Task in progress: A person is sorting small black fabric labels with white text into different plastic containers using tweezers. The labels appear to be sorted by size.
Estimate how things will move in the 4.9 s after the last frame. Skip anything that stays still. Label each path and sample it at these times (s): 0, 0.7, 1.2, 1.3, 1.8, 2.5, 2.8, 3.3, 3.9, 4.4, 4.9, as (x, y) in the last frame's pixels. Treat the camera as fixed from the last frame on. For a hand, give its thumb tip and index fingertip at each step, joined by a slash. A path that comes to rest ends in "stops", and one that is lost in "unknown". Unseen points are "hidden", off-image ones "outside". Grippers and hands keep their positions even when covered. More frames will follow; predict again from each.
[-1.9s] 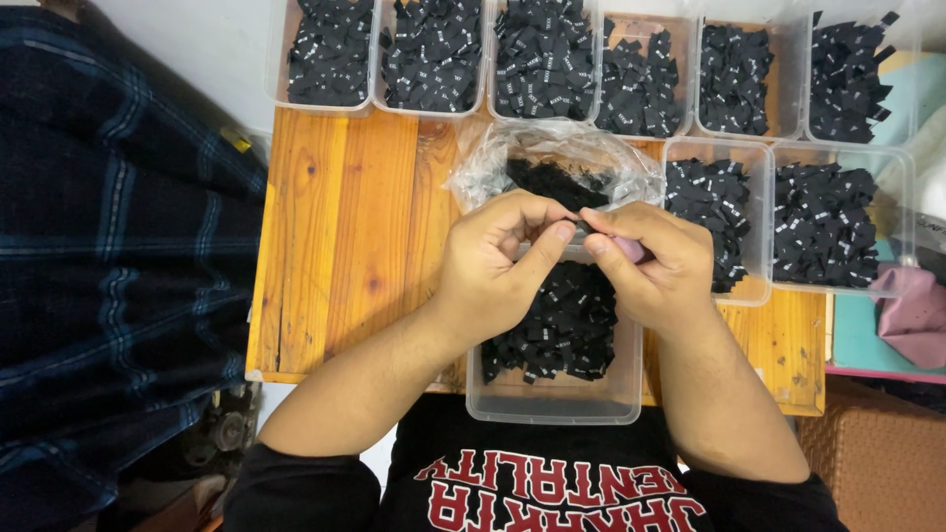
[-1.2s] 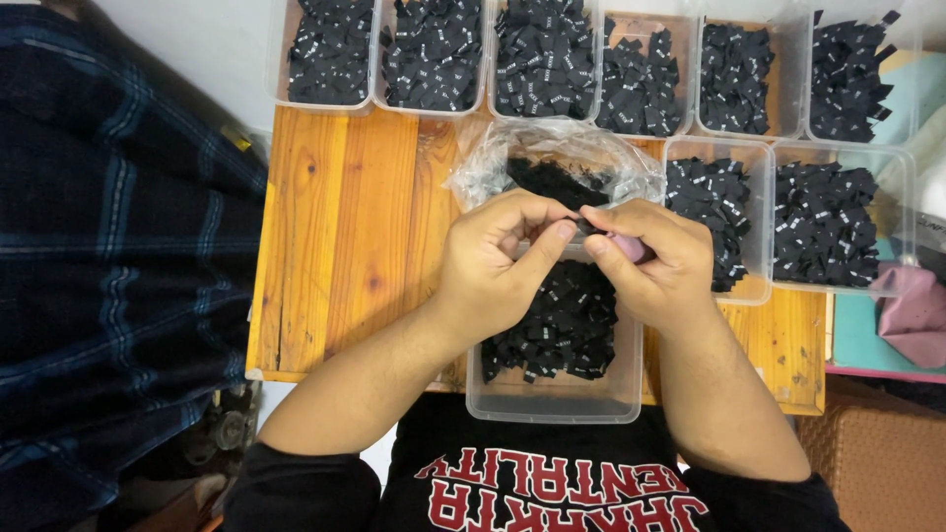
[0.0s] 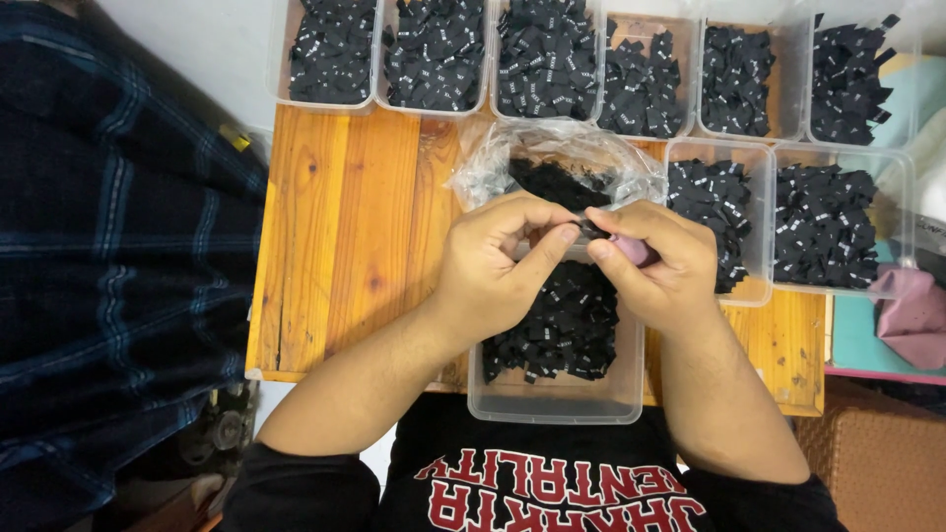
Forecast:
small black fabric label: (581, 223) (584, 228) (584, 229) (585, 230) (584, 230) (583, 233) (582, 233) (583, 229) (570, 204) (559, 214) (583, 242)
left hand: (575, 223)/(575, 220) (578, 226)/(582, 226) (577, 231)/(584, 233) (578, 229)/(582, 231) (577, 229)/(584, 231) (578, 233)/(584, 233) (580, 235)/(584, 236) (578, 233)/(583, 235) (557, 209)/(568, 188) (558, 220)/(564, 176) (589, 243)/(594, 188)
right hand: (592, 240)/(592, 221) (589, 240)/(589, 224) (587, 240)/(588, 224) (587, 241)/(587, 223) (586, 243)/(587, 225) (585, 244)/(586, 227) (584, 244)/(585, 228) (588, 243)/(587, 221) (597, 233)/(590, 199) (600, 231)/(596, 207) (592, 237)/(592, 229)

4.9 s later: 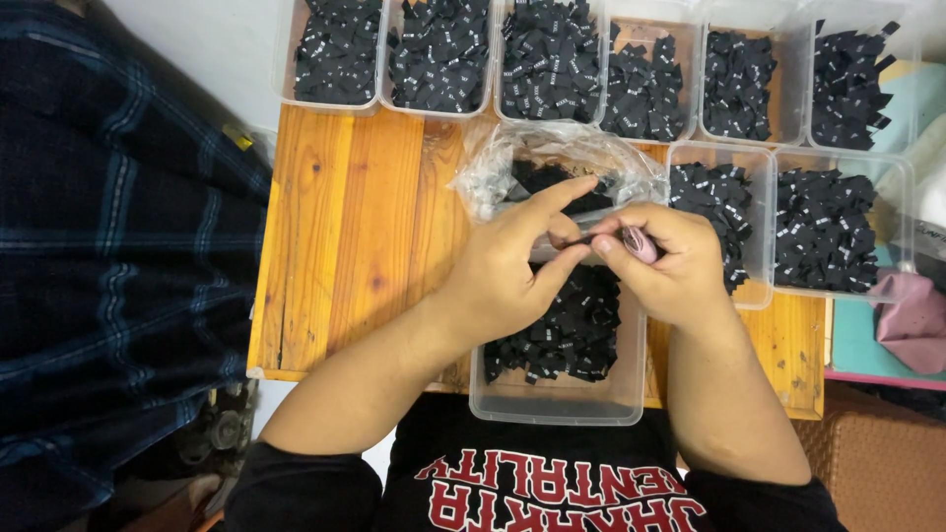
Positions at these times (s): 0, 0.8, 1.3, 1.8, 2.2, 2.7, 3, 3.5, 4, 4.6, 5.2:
pink-handled thread snips: (639, 244) (645, 235) (646, 230) (625, 238) (625, 240) (622, 242) (619, 242) (620, 242) (626, 233) (632, 224) (638, 220)
small black fabric label: (584, 241) (585, 235) (579, 225) (575, 208) (578, 213) (578, 216) (577, 217) (577, 217) (559, 203) (555, 201) (436, 75)
left hand: (590, 242)/(595, 187) (583, 242)/(589, 203) (573, 233)/(578, 199) (562, 214)/(563, 196) (564, 213)/(566, 200) (566, 218)/(568, 211) (563, 219)/(568, 211) (561, 219)/(566, 211) (557, 210)/(561, 186) (541, 203)/(554, 171) (438, 78)/(441, 58)
right hand: (592, 237)/(593, 229) (604, 224)/(604, 221) (608, 224)/(607, 206) (603, 234)/(605, 209) (603, 234)/(603, 214) (599, 236)/(600, 216) (596, 234)/(596, 216) (596, 232)/(596, 216) (602, 225)/(605, 200) (620, 217)/(623, 164) (617, 215)/(625, 162)

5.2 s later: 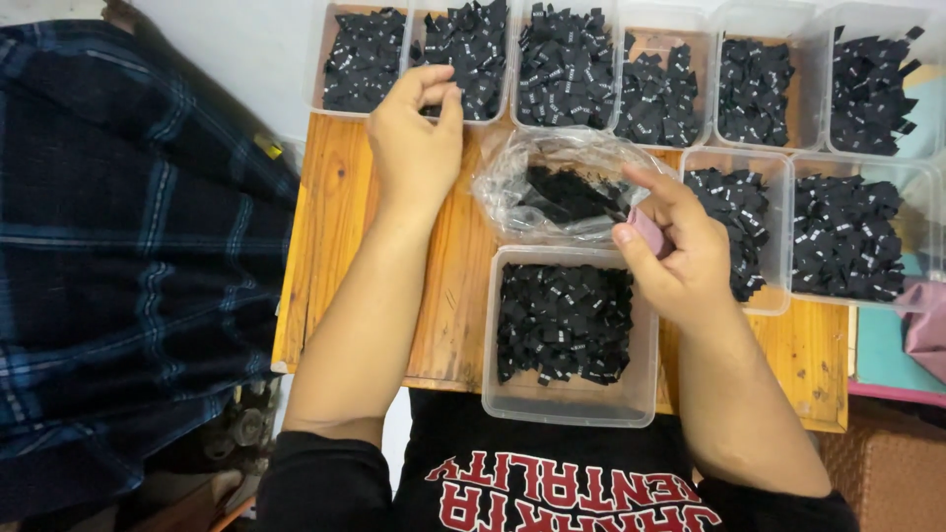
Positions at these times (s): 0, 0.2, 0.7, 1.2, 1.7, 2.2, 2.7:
left hand: (450, 92)/(453, 73) (454, 96)/(462, 76) (524, 407)/(626, 437) (563, 475)/(541, 499) (581, 476)/(588, 486) (558, 458)/(561, 475) (534, 302)/(537, 313)
right hand: (623, 223)/(630, 172) (621, 226)/(630, 174) (629, 224)/(646, 170) (629, 228)/(653, 165) (630, 230)/(657, 161) (619, 227)/(648, 161) (629, 226)/(660, 161)

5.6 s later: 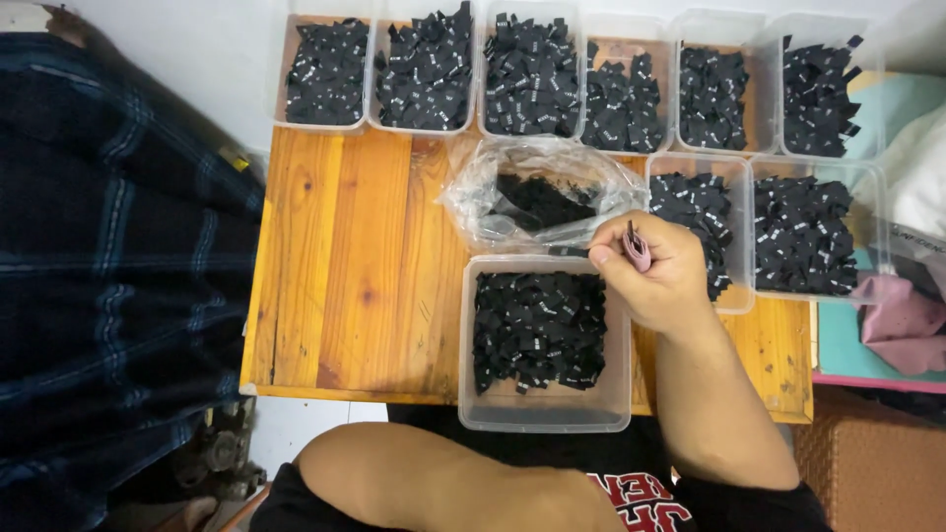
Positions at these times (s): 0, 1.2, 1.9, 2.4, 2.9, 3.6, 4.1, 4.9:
pink-handled thread snips: (636, 248) (636, 252) (635, 253) (632, 254) (637, 239) (604, 255) (600, 256) (631, 257)
small black fabric label: (587, 251) (583, 248) (586, 258) (588, 263) (577, 223) (551, 232) (555, 236) (582, 256)
left hand: outside (579, 248)/(582, 243) (585, 260)/(589, 252) (582, 260)/(587, 252) (562, 232)/(562, 217) (544, 228)/(547, 227) (551, 237)/(557, 229) (579, 257)/(580, 242)
right hand: (589, 247)/(593, 248) (587, 251)/(592, 246) (589, 258)/(591, 257) (588, 261)/(589, 262) (627, 249)/(600, 218) (596, 258)/(586, 245) (595, 258)/(583, 260) (588, 254)/(593, 251)

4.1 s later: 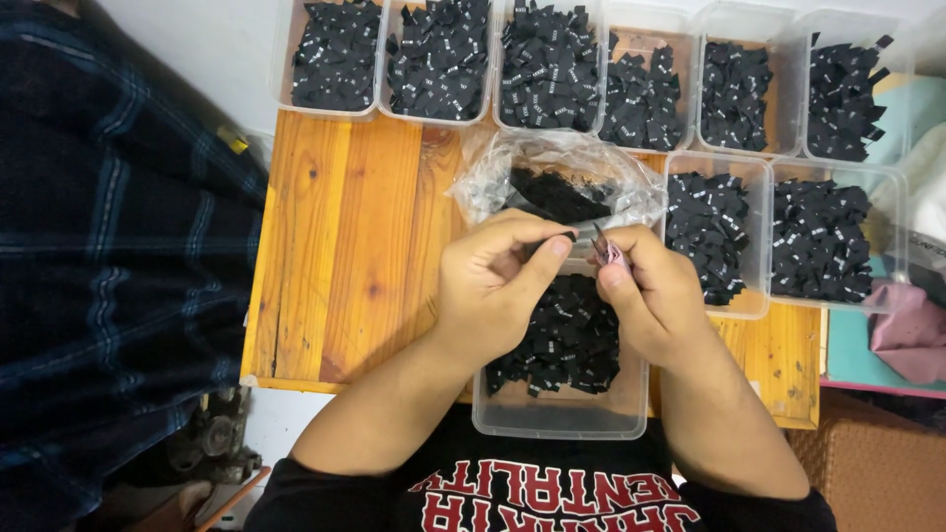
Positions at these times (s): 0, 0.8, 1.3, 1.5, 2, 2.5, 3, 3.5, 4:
pink-handled thread snips: (612, 257) (644, 258) (616, 255) (608, 263) (605, 269) stops
small black fabric label: (569, 236) (594, 257) (569, 233) (571, 238) stops
left hand: (565, 238)/(571, 229) (593, 259)/(595, 243) (567, 235)/(570, 228) (568, 239)/(572, 232) (572, 245)/(573, 238) stops
right hand: (607, 259)/(594, 260) (599, 253)/(603, 251) (618, 264)/(589, 261) (606, 265)/(587, 275) stops

